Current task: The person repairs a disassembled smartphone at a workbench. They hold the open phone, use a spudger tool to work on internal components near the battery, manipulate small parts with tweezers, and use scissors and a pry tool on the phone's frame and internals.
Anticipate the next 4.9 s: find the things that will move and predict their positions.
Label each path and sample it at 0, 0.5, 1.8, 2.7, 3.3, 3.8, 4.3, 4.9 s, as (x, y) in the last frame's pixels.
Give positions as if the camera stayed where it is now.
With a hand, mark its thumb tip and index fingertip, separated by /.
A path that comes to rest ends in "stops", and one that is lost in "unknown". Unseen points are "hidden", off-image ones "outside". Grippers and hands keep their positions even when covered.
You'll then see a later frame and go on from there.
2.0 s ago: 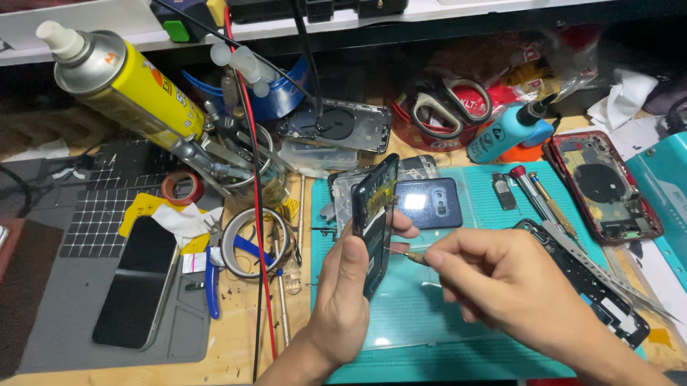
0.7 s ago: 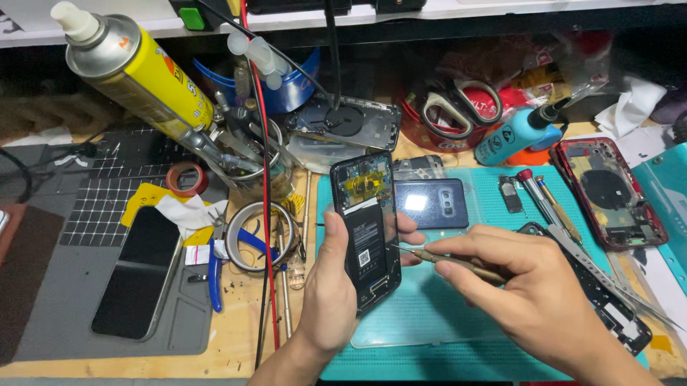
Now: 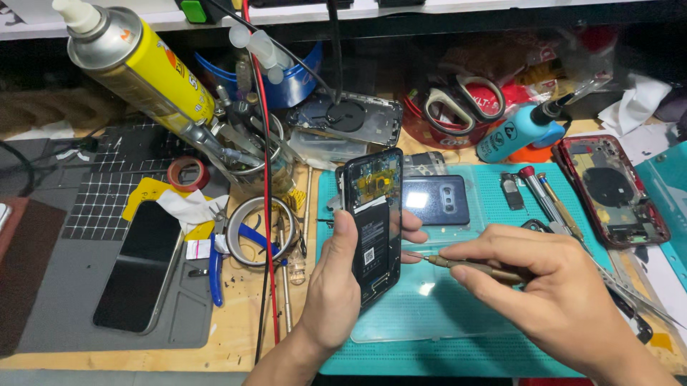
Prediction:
open black smartphone with exposed battery: (375, 225) (377, 224) (320, 194) (335, 185) (327, 180) (371, 163) (337, 157) (359, 158)
brass precision screwdriver: (468, 268) (469, 261) (421, 219) (421, 264) (410, 269) (405, 266) (393, 262) (411, 258)
left hand: (334, 210)/(410, 219) (334, 196)/(411, 207) (275, 174)/(356, 181) (283, 170)/(368, 165) (279, 174)/(360, 161) (342, 222)/(368, 147) (311, 192)/(365, 159) (337, 186)/(383, 160)
right hand: (463, 279)/(450, 260) (453, 268)/(459, 258) (407, 234)/(405, 242) (431, 270)/(412, 251) (422, 276)/(404, 261) (413, 261)/(406, 269) (394, 262)/(391, 276) (405, 249)/(410, 274)

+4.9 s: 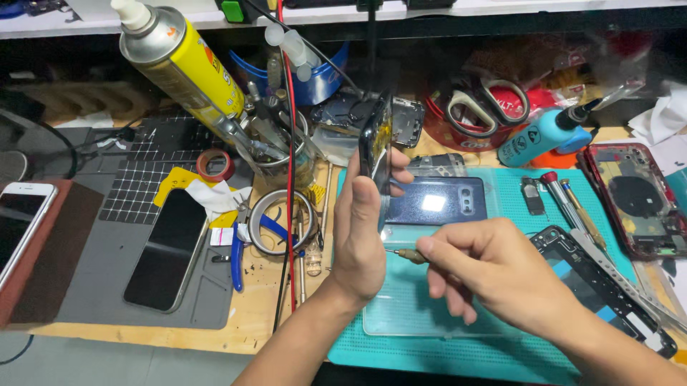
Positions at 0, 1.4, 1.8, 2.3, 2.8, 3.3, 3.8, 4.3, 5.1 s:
open black smartphone with exposed battery: (378, 155) (367, 188) (359, 190) (364, 193) (371, 189) (369, 187) (381, 184) (363, 188) (369, 190)
brass precision screwdriver: (425, 257) (459, 284) (472, 272) (447, 275) (431, 267) (439, 269) (441, 264) (420, 262) (441, 267)
left hand: (356, 180)/(401, 159) (326, 177)/(402, 172) (308, 168)/(396, 169) (314, 177)/(401, 176) (331, 208)/(400, 180) (332, 212)/(393, 176) (350, 232)/(387, 161) (334, 219)/(385, 176) (338, 217)/(394, 178)
right hand: (420, 248)/(423, 273) (447, 295)/(440, 278) (462, 277)/(455, 259) (439, 283)/(430, 267) (437, 266)/(426, 274) (416, 273)/(412, 268) (417, 266)/(412, 260) (420, 267)/(417, 272) (431, 273)/(430, 256)

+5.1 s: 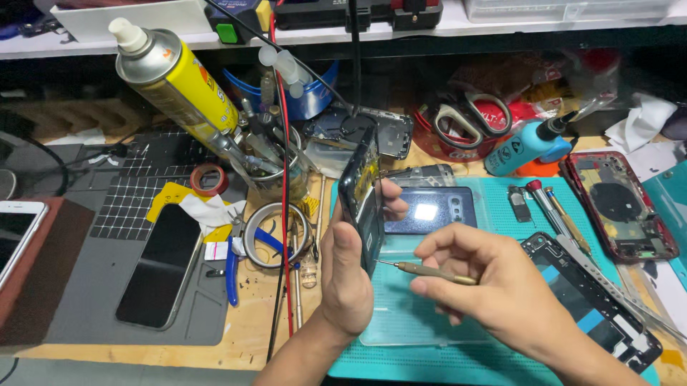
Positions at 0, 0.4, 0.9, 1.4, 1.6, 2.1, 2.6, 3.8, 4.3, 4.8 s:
open black smartphone with exposed battery: (364, 200) (361, 200) (363, 199) (356, 198) (359, 203) (369, 204) (354, 209) (361, 195) (377, 207) (368, 189)
brass precision screwdriver: (435, 273) (437, 273) (438, 273) (450, 277) (447, 263) (421, 258) (437, 256) (413, 272) (405, 282) (421, 261)
left hand: (334, 227)/(387, 188) (329, 225)/(386, 187) (328, 221)/(389, 186) (323, 208)/(385, 185) (320, 206)/(381, 179) (328, 199)/(397, 188) (319, 203)/(369, 177) (338, 207)/(386, 190) (345, 194)/(396, 197) (353, 197)/(394, 190)
right hand: (426, 280)/(424, 263) (423, 275)/(420, 265) (419, 285)/(415, 257) (436, 285)/(432, 274) (417, 281)/(421, 263) (401, 272)/(404, 259) (423, 285)/(423, 272) (390, 289)/(401, 277) (396, 299)/(396, 285) (397, 279)/(400, 289)

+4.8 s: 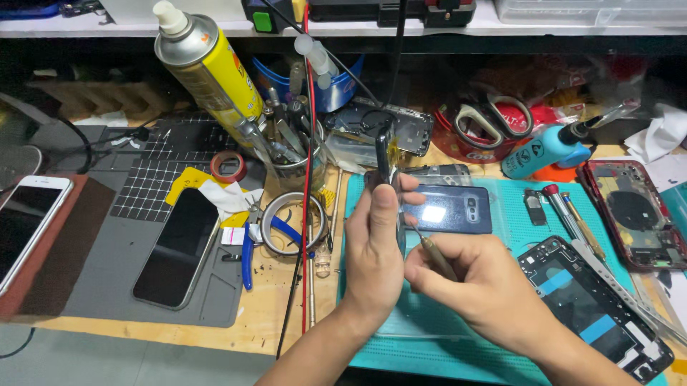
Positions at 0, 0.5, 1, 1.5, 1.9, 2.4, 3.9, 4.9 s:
open black smartphone with exposed battery: (391, 182) (405, 172) (386, 156) (372, 190) (368, 190) (367, 192) (389, 192) (386, 194)
brass precision screwdriver: (437, 257) (431, 250) (427, 245) (475, 274) (478, 263) (462, 267) (431, 254) (442, 259)
left hand: (378, 188)/(415, 185) (408, 218)/(390, 147) (377, 176)/(410, 158) (319, 166)/(402, 153) (310, 174)/(397, 150) (312, 180)/(394, 155) (363, 239)/(408, 195) (357, 240)/(409, 195)
right hand: (413, 273)/(414, 284) (408, 263)/(417, 283) (404, 258)/(408, 269) (453, 291)/(446, 265) (465, 276)/(458, 244) (451, 274)/(440, 251) (431, 254)/(426, 270) (437, 267)/(432, 251)

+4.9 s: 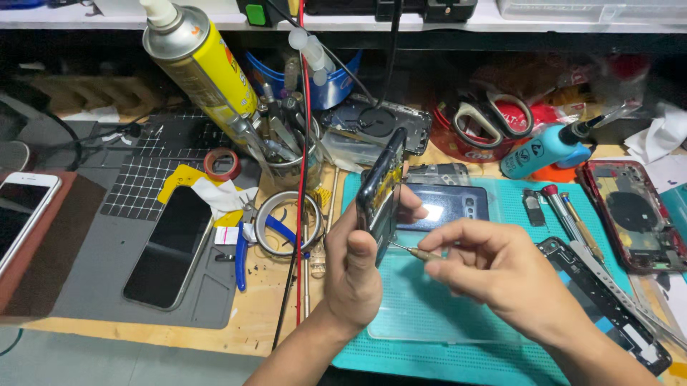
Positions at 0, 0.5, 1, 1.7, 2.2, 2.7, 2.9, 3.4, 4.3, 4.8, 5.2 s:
open black smartphone with exposed battery: (383, 195) (383, 195) (366, 201) (422, 233) (416, 215) (410, 196) (406, 195) (401, 197) (385, 181) (387, 183) (416, 187)
brass precision screwdriver: (440, 261) (439, 262) (471, 262) (498, 286) (499, 287) (464, 289) hidden hidden (481, 242) (482, 243) (477, 250)
left hand: (353, 244)/(407, 196) (353, 243)/(407, 195) (328, 201)/(394, 174) (398, 208)/(440, 258) (395, 198)/(436, 212) (386, 173)/(430, 188) (375, 172)/(430, 187) (368, 172)/(429, 187) (335, 144)/(428, 154) (338, 150)/(429, 157) (386, 196)/(442, 203)
right hand: (435, 269)/(430, 253) (429, 265)/(423, 256) (459, 271)/(454, 260) (476, 289)/(475, 282) (482, 293)/(463, 269) (437, 293)/(466, 286) (449, 288)/(466, 270) (475, 300)/(459, 284) (485, 251)/(476, 227) (476, 248)/(468, 225) (466, 254)/(461, 237)

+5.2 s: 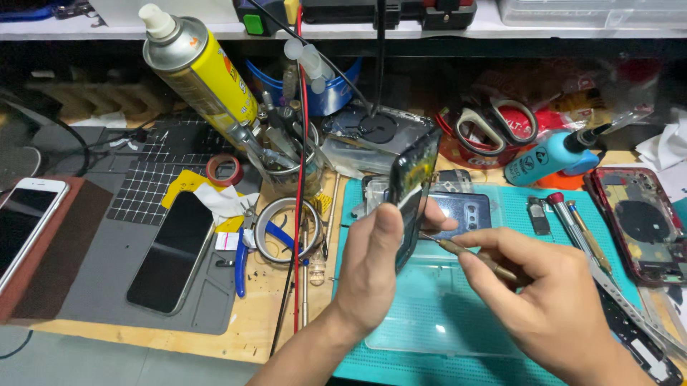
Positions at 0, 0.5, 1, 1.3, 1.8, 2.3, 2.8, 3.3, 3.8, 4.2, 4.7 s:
open black smartphone with exposed battery: (412, 196) (414, 189) (419, 190) (427, 193) (444, 201) (431, 206) (402, 205) (413, 249) (434, 251) (443, 259) (381, 220)
brass precision screwdriver: (478, 259) (471, 255) (461, 237) (472, 243) (501, 261) (493, 264) (500, 271) (503, 290) (519, 303) (521, 300) (477, 301)
left hand: (380, 207)/(440, 211) (392, 230)/(434, 212) (394, 220)/(441, 207) (405, 222)/(450, 209) (414, 219)/(465, 217) (398, 219)/(460, 225) (367, 211)/(433, 220) (386, 225)/(442, 256) (411, 225)/(450, 272) (438, 250)/(440, 284) (327, 187)/(424, 196)
right hand: (466, 263)/(462, 246) (448, 257)/(445, 230) (467, 237)/(451, 237) (475, 243)/(462, 236) (493, 270)/(481, 245) (472, 272)/(458, 241) (492, 282)/(476, 257) (498, 302)/(480, 280) (511, 310)/(491, 292) (515, 310)/(493, 285) (473, 310)/(458, 280)

